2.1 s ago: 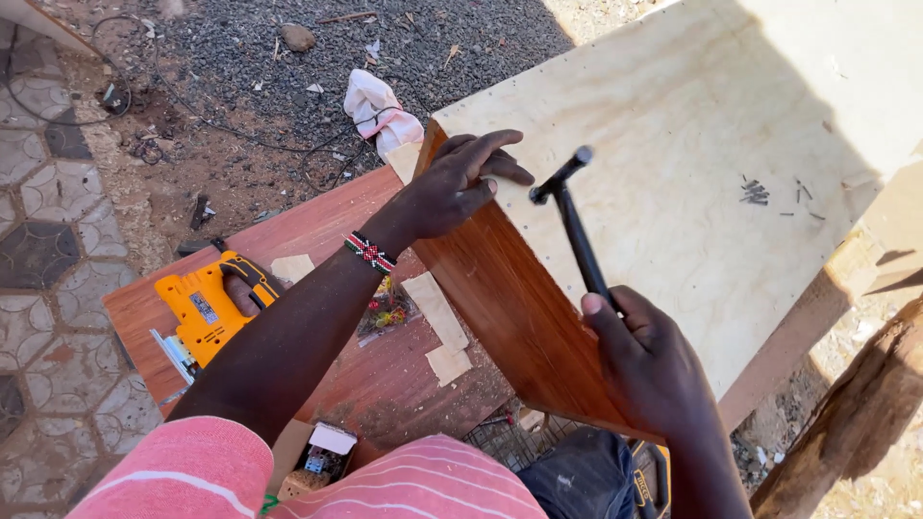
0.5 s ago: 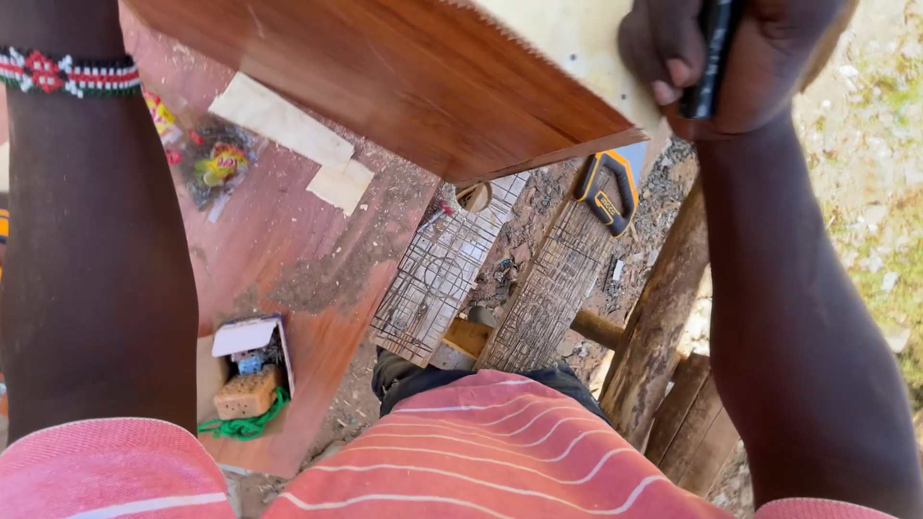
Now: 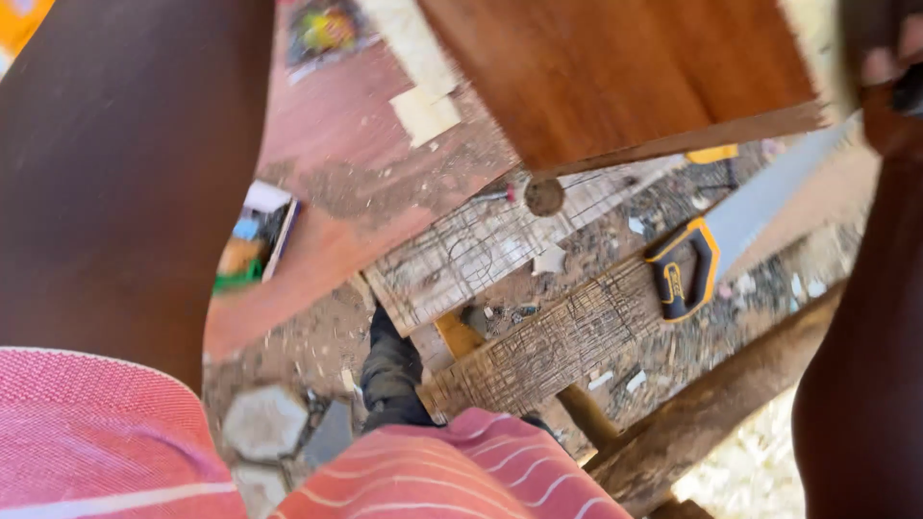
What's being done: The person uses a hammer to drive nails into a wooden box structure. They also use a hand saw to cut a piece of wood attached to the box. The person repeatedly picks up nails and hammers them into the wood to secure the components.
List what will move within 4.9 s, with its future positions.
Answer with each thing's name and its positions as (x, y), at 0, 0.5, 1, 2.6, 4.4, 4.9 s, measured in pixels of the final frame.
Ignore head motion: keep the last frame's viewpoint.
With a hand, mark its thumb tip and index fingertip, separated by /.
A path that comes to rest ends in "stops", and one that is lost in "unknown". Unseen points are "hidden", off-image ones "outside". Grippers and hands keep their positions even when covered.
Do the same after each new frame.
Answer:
black metal T-shaped hammer: (909, 79) (901, 51) outside outside hidden outside

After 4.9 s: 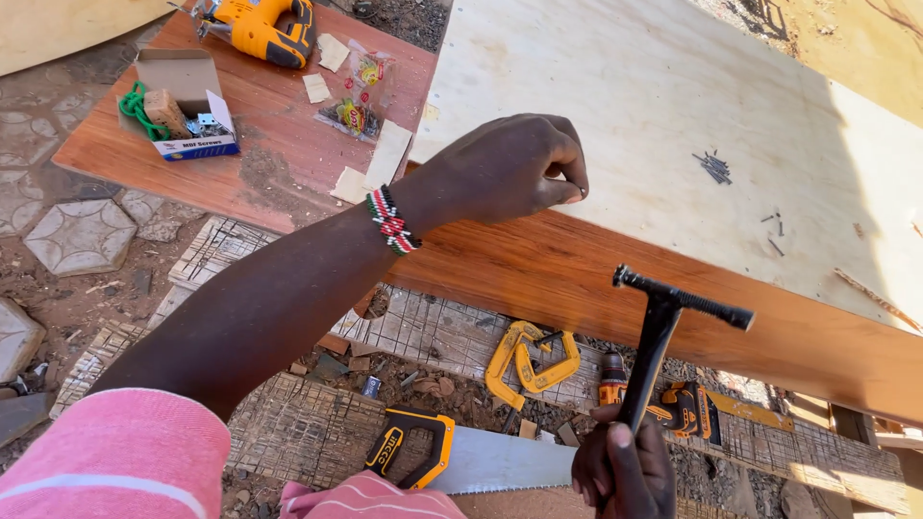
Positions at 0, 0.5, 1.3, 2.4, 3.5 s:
black metal T-shaped hammer: (649, 353) (723, 245) (755, 200) (761, 215) (800, 205)
small steel nail: (581, 195) (571, 201) (574, 209) (572, 222) (572, 222)
left hand: (578, 191)/(572, 198) (567, 195)/(562, 200) (566, 208)/(564, 212) (537, 185)/(578, 176) (544, 187)/(589, 177)
right hand: (617, 428)/(591, 417) (731, 345)/(696, 360) (762, 321)/(725, 345) (777, 339)/(742, 369) (765, 325)/(758, 381)

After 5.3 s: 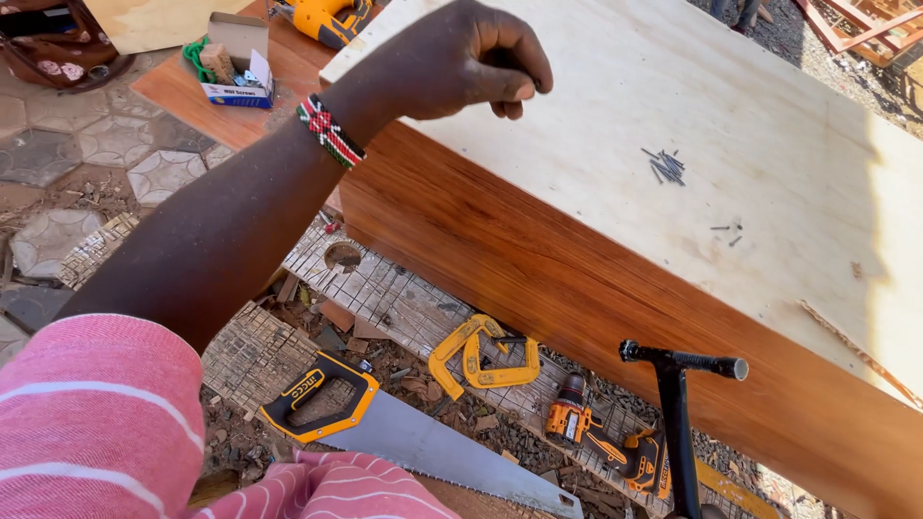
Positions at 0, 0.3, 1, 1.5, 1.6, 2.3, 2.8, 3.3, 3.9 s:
black metal T-shaped hammer: hidden (667, 371) (658, 216) (709, 180) (808, 164) (734, 187) (620, 235) (641, 237) (788, 240)
small steel nail: (535, 89) (547, 185) (538, 193) (536, 199) (535, 197) (535, 207) stops
left hand: (533, 88)/(546, 89) (546, 181)/(545, 186) (537, 188)/(535, 193) (536, 197)/(532, 197) (536, 197)/(533, 198) (536, 207)/(533, 205) (536, 209)/(534, 204) (500, 187)/(546, 176) (508, 201)/(550, 180)

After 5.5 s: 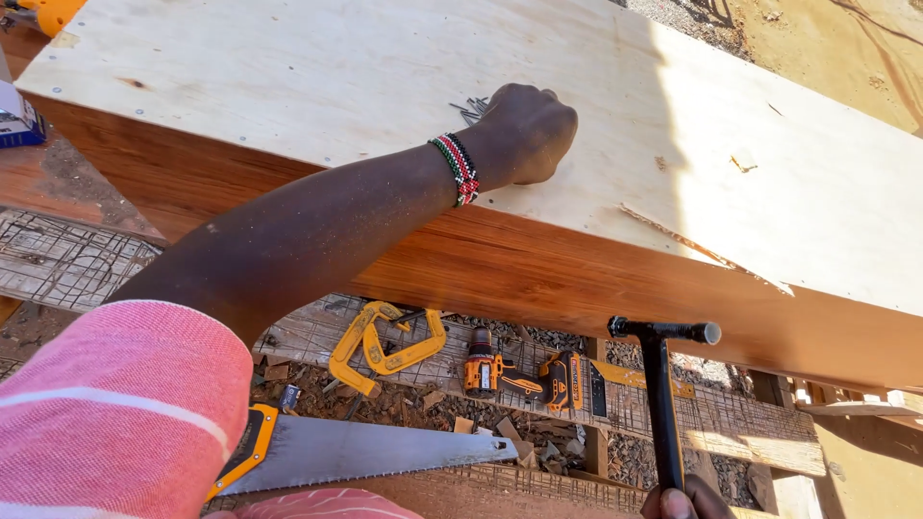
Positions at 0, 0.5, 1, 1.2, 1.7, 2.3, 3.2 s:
black metal T-shaped hammer: hidden hidden hidden (669, 376) (725, 305) (725, 205) (690, 229)
small steel nail: hidden hidden (468, 195) (550, 213) (570, 199) (571, 199) (558, 206)
left hand: (528, 146)/(537, 157) (454, 77)/(452, 67) (495, 180)/(503, 185) (564, 209)/(561, 219) (567, 208)/(559, 212) (561, 211)/(557, 212) (547, 198)/(562, 201)

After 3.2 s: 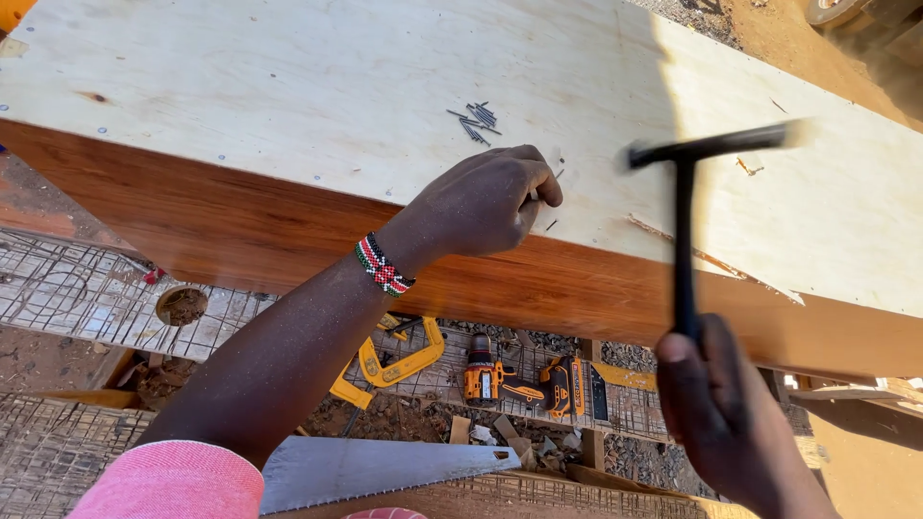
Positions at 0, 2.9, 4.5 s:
black metal T-shaped hammer: (684, 238) hidden (785, 414)
left hand: (537, 204)/(552, 206) (425, 119)/(416, 125) (653, 224)/(651, 224)

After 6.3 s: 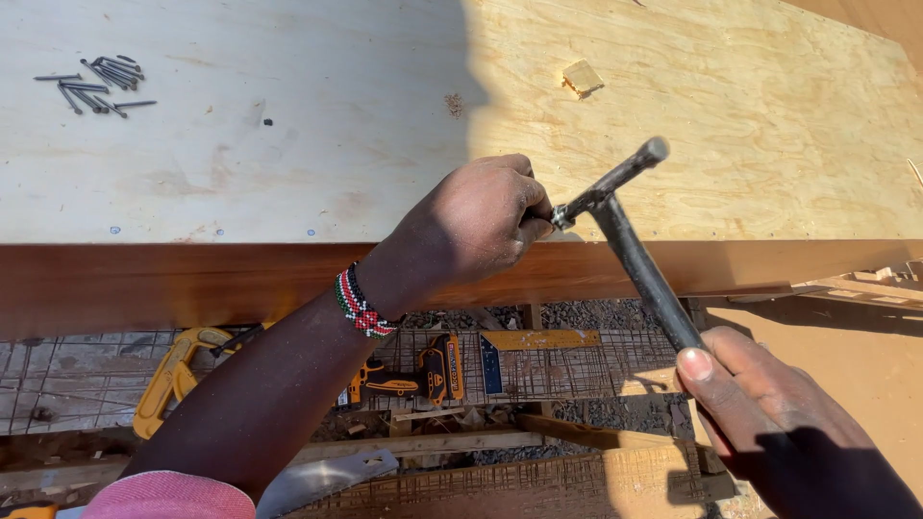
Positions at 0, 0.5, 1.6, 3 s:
black metal T-shaped hammer: (639, 270) (775, 225) (735, 286) hidden
small steel nail: (552, 225) (557, 227) (553, 247) hidden
left hand: (538, 225)/(544, 231) (542, 229)/(552, 232) (521, 236)/(573, 157) (306, 152)/(349, 93)
right hand: (704, 341)/(714, 408) (789, 352)/(741, 385) (772, 396)/(754, 434) unknown

